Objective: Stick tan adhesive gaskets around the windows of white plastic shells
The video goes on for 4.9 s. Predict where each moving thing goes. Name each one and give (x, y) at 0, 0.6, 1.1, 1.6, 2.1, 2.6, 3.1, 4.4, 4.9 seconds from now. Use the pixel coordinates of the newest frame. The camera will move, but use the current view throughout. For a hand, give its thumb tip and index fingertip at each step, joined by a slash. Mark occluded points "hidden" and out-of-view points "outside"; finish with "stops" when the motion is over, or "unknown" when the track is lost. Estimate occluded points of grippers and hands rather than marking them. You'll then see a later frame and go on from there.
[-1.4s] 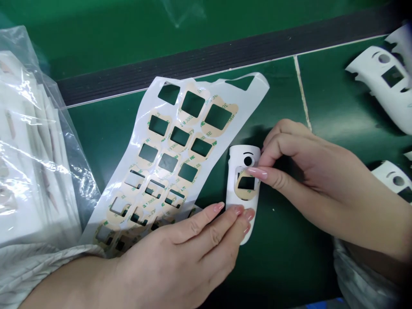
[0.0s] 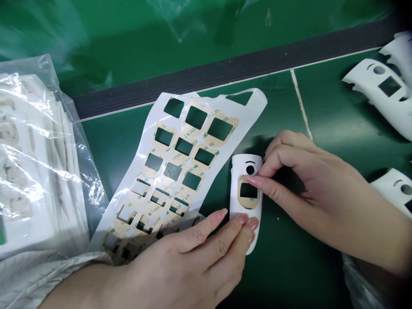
white sheet of tan gaskets: (171, 179) (171, 179) (171, 179) (171, 179) (171, 179) (178, 165) (177, 169) (152, 162) (136, 185)
white plastic shell: (386, 94) (386, 94) (386, 94) (386, 94) (386, 94) (383, 84) (328, 111) (319, 165) (319, 165)
white plastic shell: (400, 58) (400, 58) (400, 58) (400, 58) (400, 58) (400, 58) (357, 96) (399, 139) (399, 139)
left hand: (229, 277)/(248, 241) (227, 280)/(248, 247) (231, 279)/(246, 246) (236, 278)/(250, 242) (241, 280)/(287, 252) (185, 183)/(187, 122) (171, 153)/(149, 104) (136, 120)/(134, 143) unknown
right hand: (251, 177)/(266, 184) (248, 180)/(263, 184) (246, 177)/(274, 173) (240, 184)/(262, 169) (318, 121)/(290, 124) (374, 90)/outside (320, 120)/(360, 87) outside (394, 226)/outside

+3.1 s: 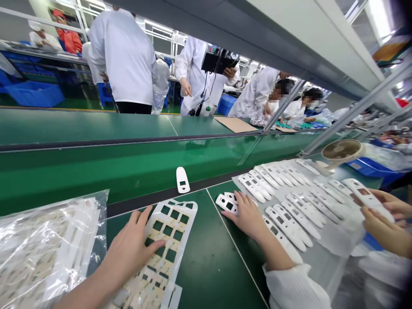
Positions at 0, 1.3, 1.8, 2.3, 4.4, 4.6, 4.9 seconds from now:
white sheet of tan gaskets: (158, 253) (143, 241) (137, 252) (132, 247) (120, 278) stops
white plastic shell: (227, 204) outside stops
white plastic shell: (232, 198) (245, 215) (245, 215) (245, 215) (245, 215) (245, 215) (234, 218)
foam sheet with rows of white shells: (293, 202) (293, 202) (293, 202) (293, 202) (277, 221) (276, 221) (281, 225)
left hand: (162, 233)/(151, 206) (155, 216)/(143, 229) (154, 224)/(141, 234) (142, 212)/(134, 222) (227, 199)/(219, 193) (226, 193)/(219, 189) (224, 193)/(218, 190)
right hand: (226, 208)/(231, 195) (294, 253)/(300, 240) (286, 269)/(294, 257) (281, 277)/(287, 262) unknown

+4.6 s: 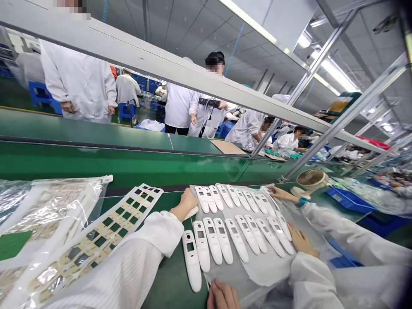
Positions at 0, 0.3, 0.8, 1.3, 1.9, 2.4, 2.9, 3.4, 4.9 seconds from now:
white sheet of tan gaskets: (106, 233) (106, 233) (106, 233) (106, 233) (106, 233) (83, 279) (86, 239) (85, 283) (64, 294)
white plastic shell: (191, 212) (185, 212) (173, 213) (160, 214) (156, 254) (155, 250) (159, 238) stops
white plastic shell: (191, 259) (191, 259) (191, 259) (158, 259) (144, 259) (131, 259) stops
foam sheet with rows of white shells: (239, 227) (243, 232) (231, 238) (225, 227) stops
left hand: (198, 195)/(194, 192) (196, 195)/(193, 193) (172, 204)/(170, 197) (160, 219)/(159, 215) (144, 252)/(153, 224) (101, 250)/(97, 219) (83, 237)/(81, 240) (86, 239)/(93, 204) (90, 253)/(94, 255)
right hand: (227, 274)/(229, 261) (277, 237)/(274, 226) (169, 307)/(174, 288) (151, 275)/(162, 254) (151, 268)/(165, 249) (146, 271)/(159, 252) (131, 266)/(149, 236) (105, 280)/(128, 240) (117, 255)/(103, 246)

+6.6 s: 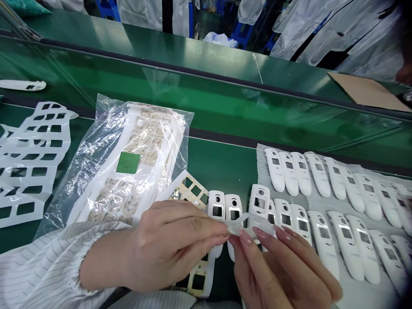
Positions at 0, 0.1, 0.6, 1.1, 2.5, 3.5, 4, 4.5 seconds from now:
white sheet of tan gaskets: (196, 253) (196, 253) (195, 254) (192, 254) (187, 231) (160, 185) stops
tan adhesive gasket: hidden hidden hidden hidden (244, 259) (220, 211) (217, 210) (217, 210)
left hand: (222, 238)/(235, 232) (222, 237)/(238, 231) (222, 235)/(232, 228) (227, 244)/(229, 214) (208, 181)/(206, 164) (215, 273)/(224, 243) (211, 271)/(222, 244) (209, 267)/(222, 244)
right hand: (238, 235)/(232, 246) (240, 231)/(233, 243) (237, 227)/(231, 239) (237, 225)/(235, 226) (271, 250)/(268, 252) (224, 198)/(227, 206) (220, 198)/(223, 203) (220, 199)/(222, 203)

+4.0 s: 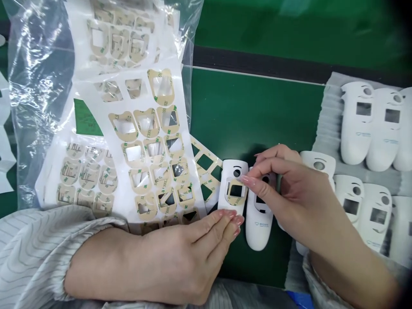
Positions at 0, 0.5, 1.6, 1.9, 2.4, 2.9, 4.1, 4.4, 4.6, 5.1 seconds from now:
white sheet of tan gaskets: (206, 172) (206, 172) (206, 172) (206, 172) (206, 172) (206, 172) hidden hidden hidden (185, 204)
tan adhesive gasket: (236, 191) (235, 190) (234, 190) (234, 190) (235, 190) (234, 192) (248, 191) (248, 191) hidden hidden
left hand: (222, 267)/(240, 235) (219, 267)/(239, 235) (220, 270)/(239, 235) (220, 267)/(239, 234) (223, 258)/(239, 239) (224, 252)/(235, 241) unknown
right hand: (244, 175)/(247, 183) (243, 176)/(246, 182) (243, 177)/(245, 182) (241, 177)/(244, 182) (243, 178)/(246, 183) (236, 179)/(245, 179) unknown

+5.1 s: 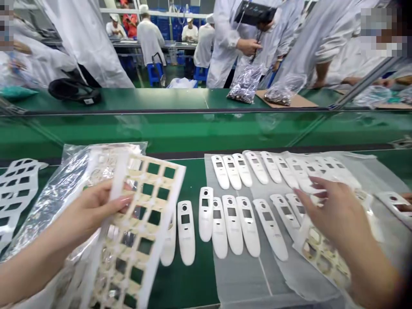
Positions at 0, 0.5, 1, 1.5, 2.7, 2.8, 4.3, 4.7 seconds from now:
white sheet of tan gaskets: (135, 232) (131, 226) (143, 216) (139, 216) (139, 245) (138, 246) hidden hidden
white plastic shell: (169, 236) (159, 232) (179, 144) (104, 129) stops
tan adhesive gasket: hidden hidden (188, 141) hidden (110, 128) stops
left hand: (132, 197)/(132, 195) (125, 177)/(124, 174) (127, 179)/(132, 175) (121, 205)/(132, 195) (143, 196)/(147, 205) (144, 201)/(145, 209) unknown
right hand: (293, 187)/(301, 181) (160, 221)/(162, 206) (181, 139)/(185, 138) (148, 185)/(152, 179) (168, 200)/(164, 201) (167, 201)/(162, 203) unknown

